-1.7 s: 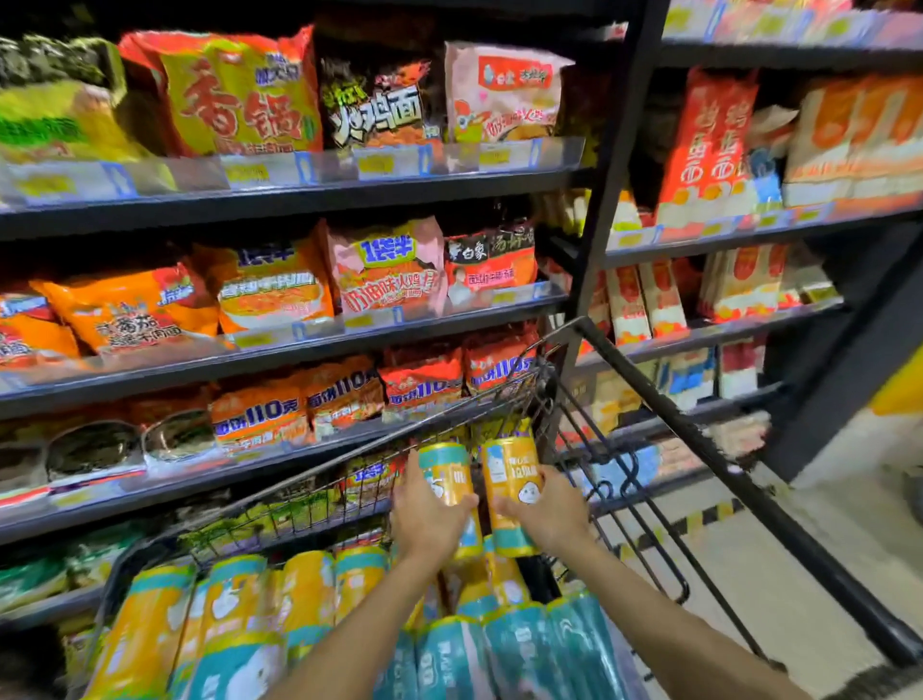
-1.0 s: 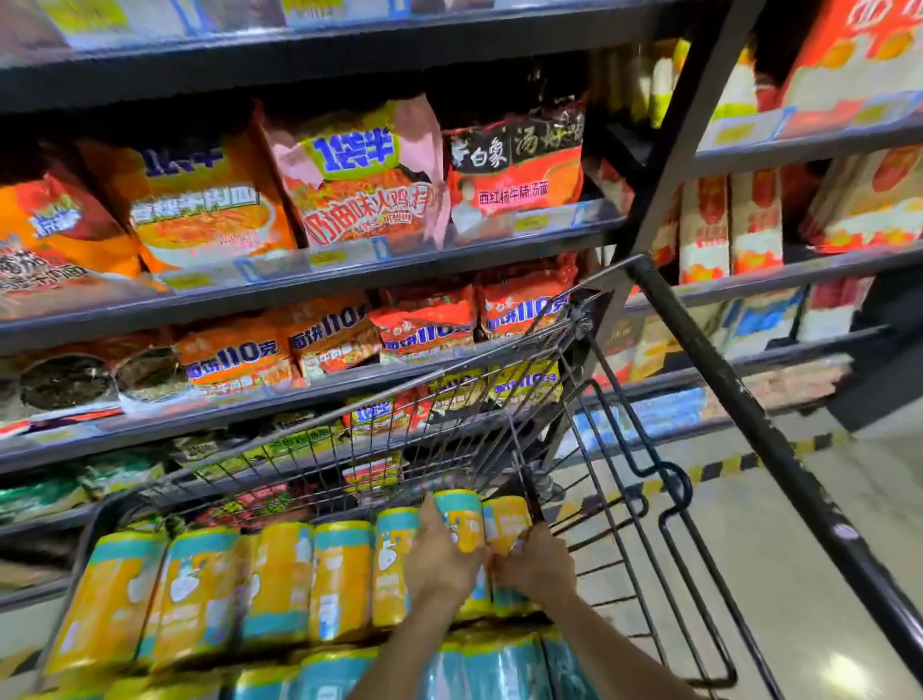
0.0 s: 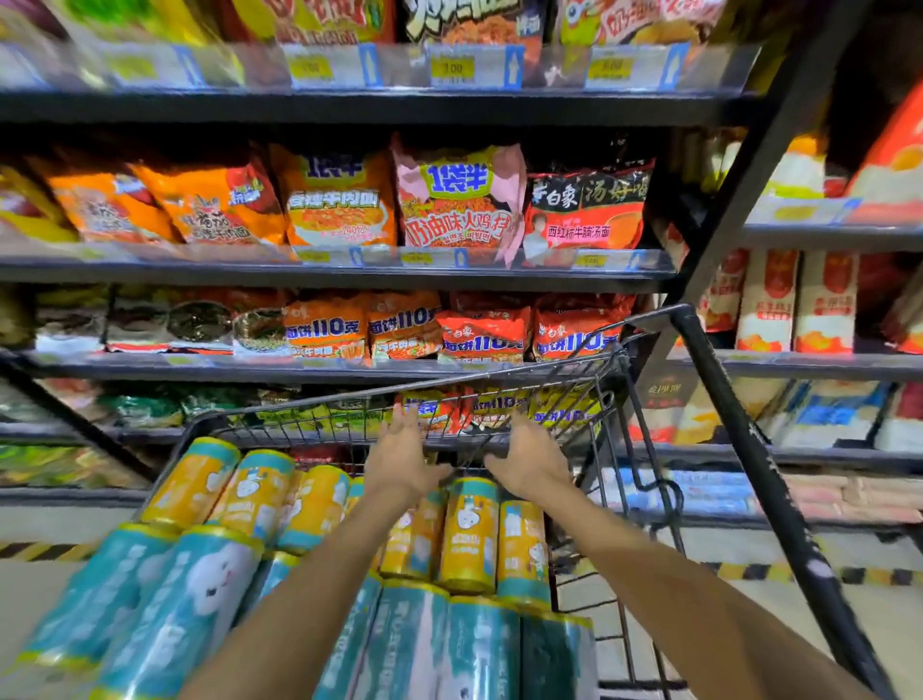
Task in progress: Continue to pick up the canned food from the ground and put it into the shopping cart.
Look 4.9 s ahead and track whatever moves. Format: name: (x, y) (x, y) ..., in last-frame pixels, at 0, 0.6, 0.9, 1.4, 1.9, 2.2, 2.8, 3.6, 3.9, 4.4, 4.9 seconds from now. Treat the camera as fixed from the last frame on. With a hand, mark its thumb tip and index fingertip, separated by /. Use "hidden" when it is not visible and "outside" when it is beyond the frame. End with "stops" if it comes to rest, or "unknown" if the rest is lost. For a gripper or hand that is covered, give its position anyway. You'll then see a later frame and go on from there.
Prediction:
left hand: (452, 458)/(409, 394) outside unknown
right hand: (484, 449)/(516, 408) (28, 581)/(106, 468) unknown

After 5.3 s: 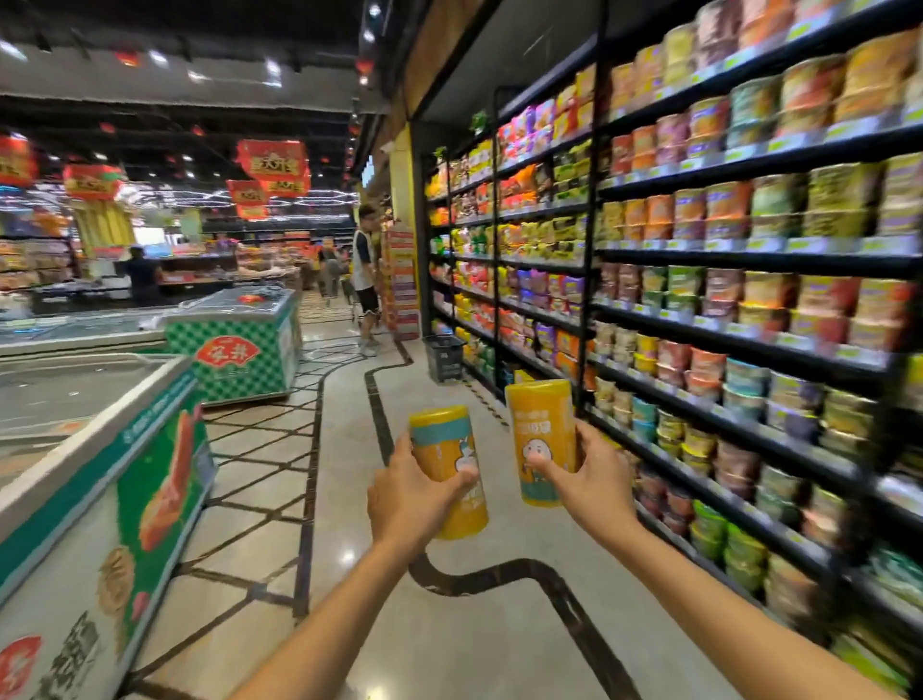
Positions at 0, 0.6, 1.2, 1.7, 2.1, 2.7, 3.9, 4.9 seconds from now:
yellow can with teal band: (448, 471) outside outside outside outside outside hidden hidden
yellow can with teal band: (544, 442) outside hidden outside outside outside hidden hidden
left hand: (496, 456)/(452, 428) outside unknown
right hand: (541, 448)/(566, 421) outside unknown

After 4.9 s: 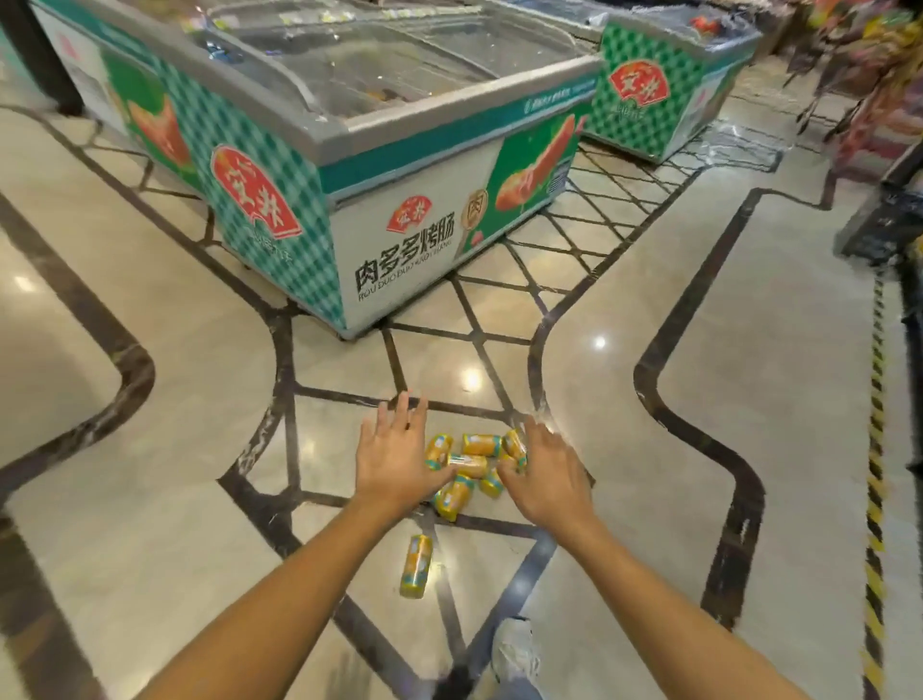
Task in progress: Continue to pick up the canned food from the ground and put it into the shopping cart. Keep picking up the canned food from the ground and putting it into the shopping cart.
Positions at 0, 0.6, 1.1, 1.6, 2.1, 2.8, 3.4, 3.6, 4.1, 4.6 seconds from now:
yellow can with teal band: (417, 564) (417, 564) (417, 564) (416, 556) (424, 424) (650, 132) outside outside hidden hidden
yellow can with teal band: (456, 498) (456, 498) (456, 498) (457, 494) (461, 383) (738, 127) outside hidden hidden hidden
left hand: (460, 454)/(421, 383) (456, 478)/(420, 450) (440, 546)/(409, 528) (430, 537)/(402, 523) (445, 396)/(410, 378) (710, 104)/(677, 75) outside unknown
right hand: (500, 452)/(527, 413) (470, 453)/(476, 429) (459, 508)/(447, 484) (464, 501)/(447, 482) (457, 390)/(465, 370) (719, 125)/(755, 104) outside unknown

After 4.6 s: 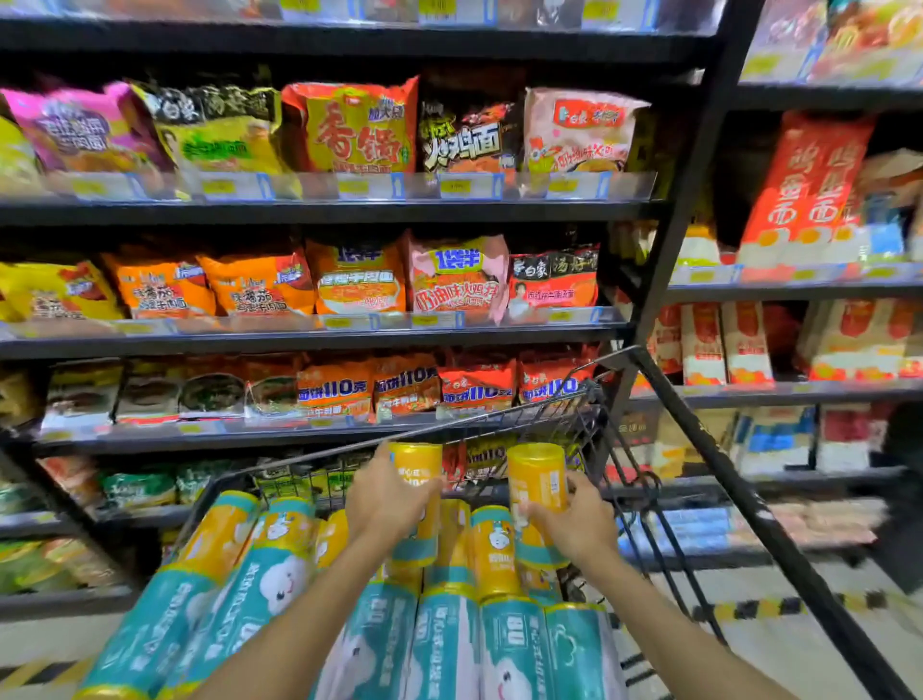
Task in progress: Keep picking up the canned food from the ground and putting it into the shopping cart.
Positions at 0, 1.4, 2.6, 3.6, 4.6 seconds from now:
yellow can with teal band: (414, 502) (359, 540) hidden hidden hidden
yellow can with teal band: (539, 504) (547, 531) hidden hidden hidden
left hand: (446, 466)/(378, 434) (397, 500)/(343, 465) unknown
right hand: (519, 502)/(547, 485) (509, 491)/(543, 476) outside unknown

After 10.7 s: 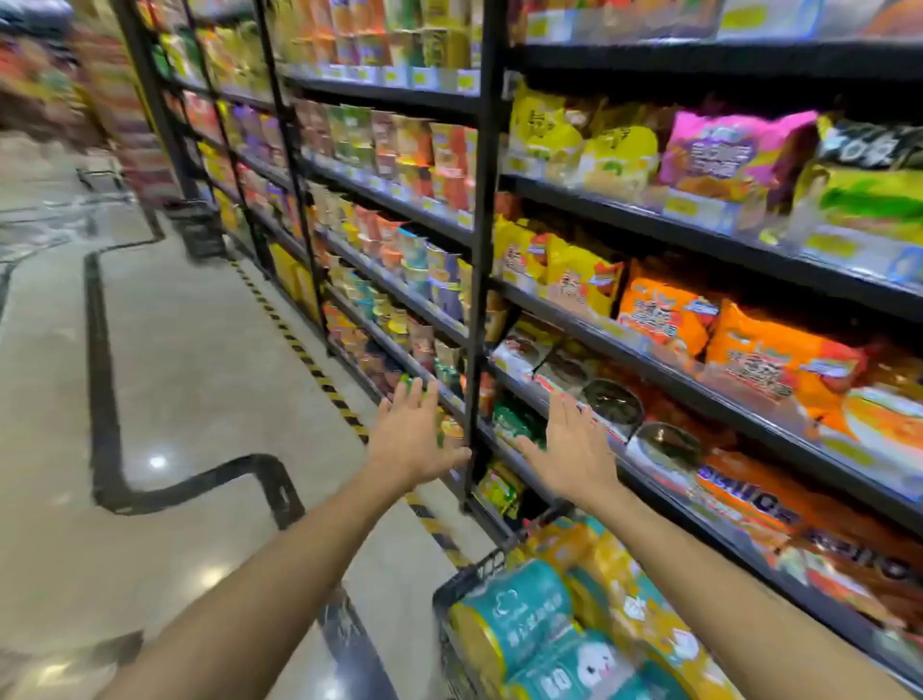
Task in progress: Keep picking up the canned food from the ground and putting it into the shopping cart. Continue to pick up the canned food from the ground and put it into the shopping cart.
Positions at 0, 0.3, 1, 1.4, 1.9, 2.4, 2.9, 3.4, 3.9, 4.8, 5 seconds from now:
left hand: (461, 439)/(415, 366) (143, 514)/(41, 457) outside outside outside outside outside outside outside outside outside
right hand: (504, 427)/(543, 382) (252, 472)/(288, 402) outside outside outside outside outside outside outside outside outside

